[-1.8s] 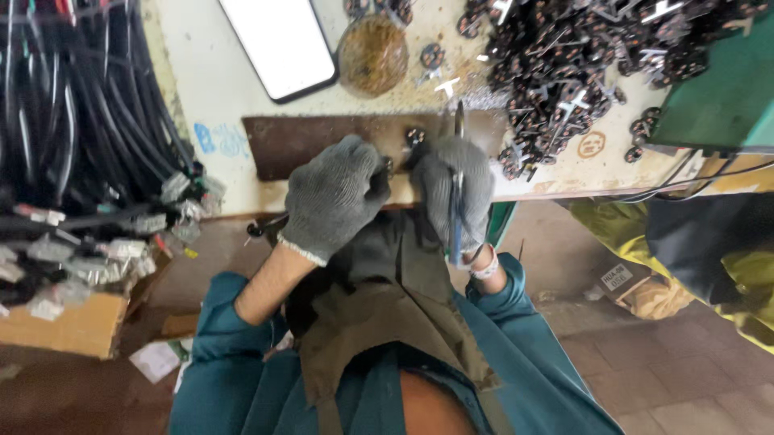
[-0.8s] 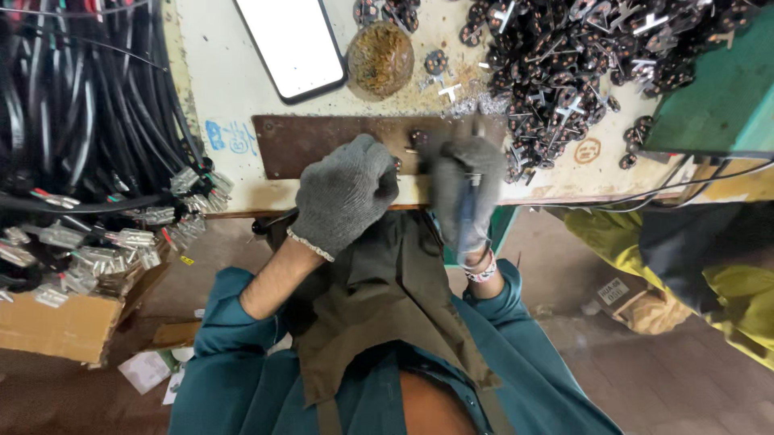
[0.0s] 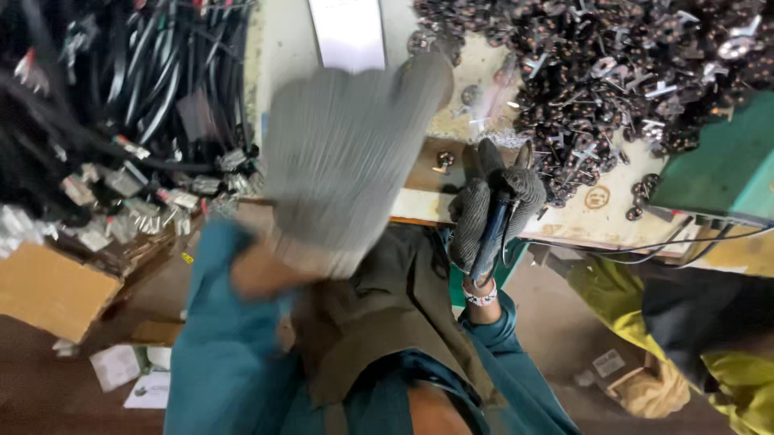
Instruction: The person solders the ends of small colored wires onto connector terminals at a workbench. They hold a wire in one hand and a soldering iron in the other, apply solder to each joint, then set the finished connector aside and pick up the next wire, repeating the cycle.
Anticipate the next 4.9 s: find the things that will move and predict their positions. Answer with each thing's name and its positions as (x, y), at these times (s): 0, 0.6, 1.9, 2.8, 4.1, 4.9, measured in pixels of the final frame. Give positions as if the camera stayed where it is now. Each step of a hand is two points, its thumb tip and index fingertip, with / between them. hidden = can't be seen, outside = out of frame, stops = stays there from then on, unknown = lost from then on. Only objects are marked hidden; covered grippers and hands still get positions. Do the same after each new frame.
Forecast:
blue-handled soldering iron: (502, 214) (492, 208) (485, 208) (463, 231) (459, 232) (476, 211)
black cable with colored wires: (181, 168) (39, 112) hidden hidden hidden hidden
black cable with colored wires: hidden hidden hidden (380, 207) (376, 217) (379, 128)
left hand: (369, 158)/(379, 113) (79, 164)/(44, 121) (127, 145)/(122, 140) (385, 215)/(386, 206) (388, 222)/(391, 213) (402, 122)/(391, 121)
right hand: (481, 186)/(506, 182) (468, 180)/(493, 176) (460, 184)/(482, 174) (441, 206)/(447, 199) (402, 230)/(432, 207) (437, 177)/(476, 175)

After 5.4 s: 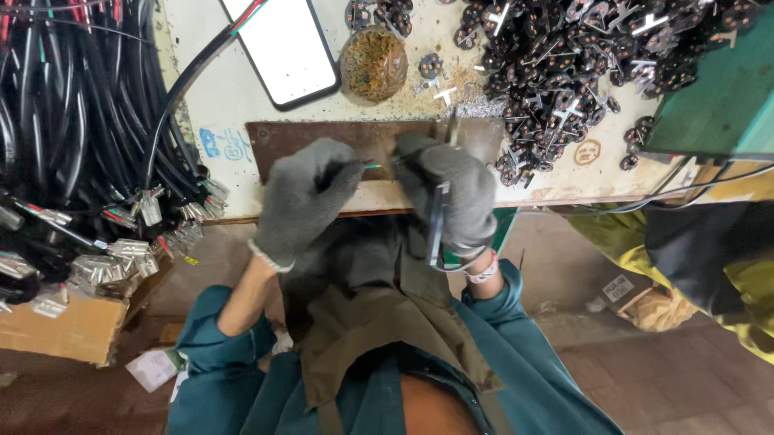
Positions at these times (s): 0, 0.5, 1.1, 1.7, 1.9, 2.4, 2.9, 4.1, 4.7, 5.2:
blue-handled soldering iron: (441, 190) (445, 218) (436, 223) (441, 220) (430, 225) (427, 224) (492, 222) (452, 199) (453, 194) (478, 194)
black cable with colored wires: (351, 169) (367, 176) (370, 179) (373, 178) (374, 181) (375, 178) (372, 176) (375, 178) (375, 167) (331, 122)
round black connector: (401, 148) (387, 155) (388, 157) (389, 155) (390, 156) (391, 158) (388, 154) (391, 149) (392, 142) (325, 92)
left hand: (361, 165)/(352, 161) (377, 174)/(375, 158) (387, 171)/(379, 162) (386, 175)/(380, 159) (387, 175)/(382, 157) (387, 176)/(382, 156) (384, 168)/(379, 165) (380, 188)/(377, 167) (379, 181)/(373, 171) (334, 139)/(335, 130)
right hand: (399, 164)/(428, 155) (414, 203)/(431, 191) (413, 205)/(415, 198) (417, 204)/(419, 192) (412, 201)/(415, 196) (401, 209)/(408, 199) (451, 187)/(466, 167) (414, 193)/(431, 166) (408, 185)/(415, 164) (444, 173)/(470, 165)

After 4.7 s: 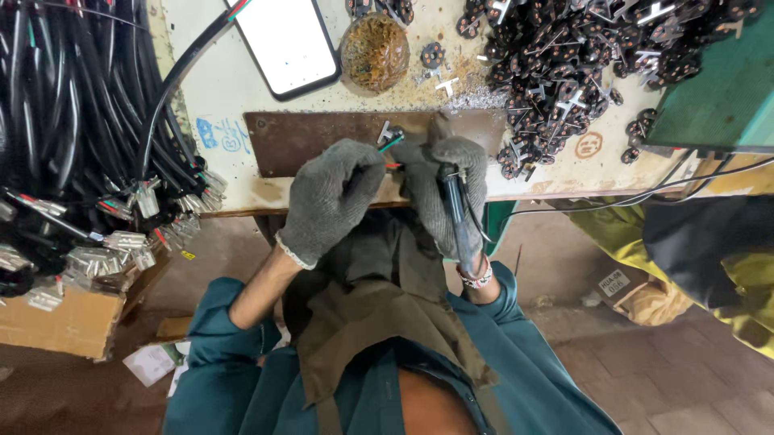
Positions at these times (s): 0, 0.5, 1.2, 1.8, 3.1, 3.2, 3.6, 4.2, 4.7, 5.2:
blue-handled soldering iron: (453, 187) (479, 187) (434, 192) (434, 191) (431, 223) (433, 223) (429, 222) (429, 220) (436, 210) (497, 160)
black cable with colored wires: (375, 160) (331, 113) (374, 173) (378, 162) (373, 178) (373, 179) (374, 176) (376, 177) (376, 171) (263, 227)
round black connector: (393, 134) (325, 81) (384, 152) (385, 151) (389, 151) (390, 152) (390, 148) (391, 150) (390, 150) (364, 149)
left hand: (379, 174)/(373, 164) (334, 131)/(335, 121) (375, 194)/(372, 184) (379, 176)/(377, 164) (384, 167)/(380, 158) (386, 168)/(380, 161) (385, 162)/(381, 157) (385, 169)/(380, 158) (384, 173)/(378, 161) (353, 158)/(348, 162)
right hand: (408, 179)/(415, 157) (444, 166)/(472, 158) (391, 174)/(419, 159) (391, 177)/(424, 158) (410, 205)/(412, 200) (415, 200)/(412, 198) (408, 199)/(410, 193) (414, 202)/(405, 183) (408, 187)/(411, 180) (467, 120)/(474, 111)

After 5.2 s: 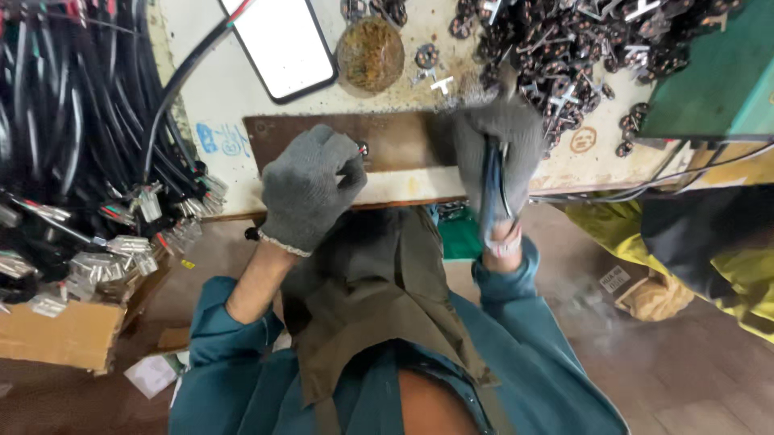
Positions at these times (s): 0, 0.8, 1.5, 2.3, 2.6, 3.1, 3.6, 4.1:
blue-handled soldering iron: (493, 157) (397, 214) (454, 190) (460, 186) (456, 184) (447, 206) (445, 215) (451, 224)
black cable with colored wires: (264, 230) (262, 231) (373, 181) hidden hidden hidden hidden hidden
black cable with colored wires: (166, 94) (166, 94) (166, 94) (166, 94) (160, 47) (361, 208) (361, 194) (372, 203)
round black connector: (362, 150) (363, 148) (387, 162) hidden hidden hidden hidden hidden
left hand: (351, 159)/(347, 164) (355, 154)/(346, 160) (385, 178)/(375, 170) (251, 113)/(219, 68) (177, 122)/(162, 76) (359, 215)/(363, 207) (363, 199)/(360, 185) (372, 212)/(371, 194)
right hand: (462, 118)/(469, 109) (402, 186)/(391, 160) (413, 164)/(430, 143) (427, 156)/(453, 154) (422, 158)/(445, 151) (406, 193)/(415, 177) (388, 202)/(409, 196) (388, 212)/(400, 212)

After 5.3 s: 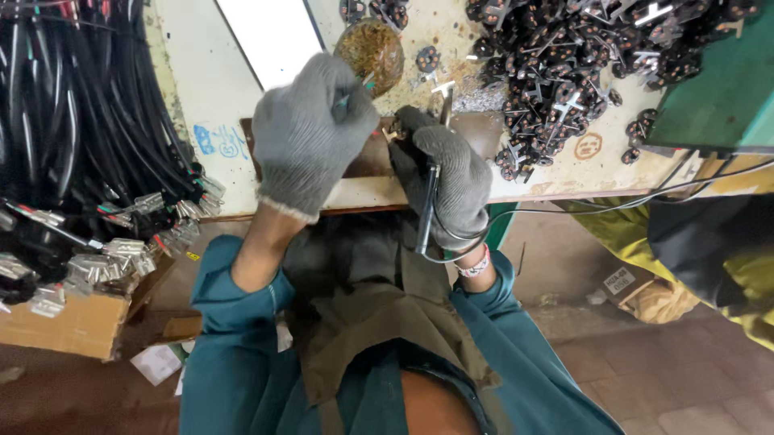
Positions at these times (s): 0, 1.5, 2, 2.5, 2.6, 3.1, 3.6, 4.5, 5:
blue-handled soldering iron: (434, 173) (429, 224) (438, 218) (429, 222) (426, 222) (495, 194) (456, 188) (445, 201) (453, 194)
black cable with colored wires: (345, 100) (367, 180) (368, 177) (369, 178) (368, 179) (370, 169) (365, 176) (371, 176) (373, 169)
round black connector: (398, 129) (386, 152) (387, 152) (386, 152) (385, 153) (385, 152) (379, 162) (383, 145) (381, 152)
left hand: (363, 94)/(345, 96) (382, 171)/(379, 157) (381, 173)/(379, 154) (381, 172)/(379, 155) (383, 173)/(380, 154) (379, 161)/(377, 154) (377, 170)/(367, 167) (364, 189)/(377, 175) (375, 180)/(374, 176)
right hand: (396, 152)/(426, 138) (408, 201)/(408, 195) (420, 189)/(426, 192) (401, 206)/(408, 194) (398, 206)/(408, 195) (467, 169)/(444, 169) (421, 179)/(435, 168) (392, 201)/(430, 166) (410, 195)/(443, 162)

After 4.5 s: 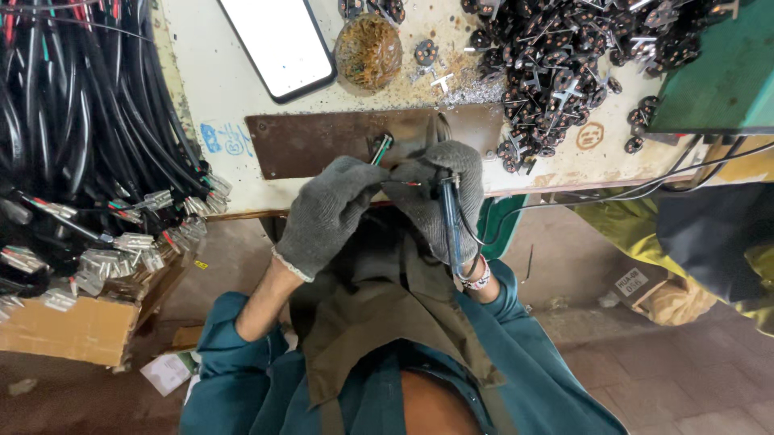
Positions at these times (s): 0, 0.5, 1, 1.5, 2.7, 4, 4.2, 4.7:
blue-handled soldering iron: (447, 196) (456, 189) (446, 206) (451, 190) (447, 179) (468, 192) (469, 191) (434, 192)
black cable with colored wires: (374, 173) (375, 167) (375, 175) (373, 171) (375, 162) (341, 19) (326, 78) (384, 174)
round black connector: (385, 140) (383, 148) (386, 158) (373, 147) (380, 143) (343, 2) (324, 56) (394, 160)
left hand: (367, 184)/(379, 171) (377, 176)/(376, 173) (379, 184)/(376, 180) (376, 190)/(382, 176) (377, 176)/(374, 170) (357, 49)/(350, 45) (353, 99)/(345, 100) (378, 180)/(375, 172)
right hand: (395, 198)/(432, 161) (413, 191)/(445, 158) (403, 190)/(419, 184) (399, 186)/(418, 162) (408, 177)/(429, 152) (428, 160)/(428, 156) (429, 166)/(427, 159) (400, 179)/(421, 164)

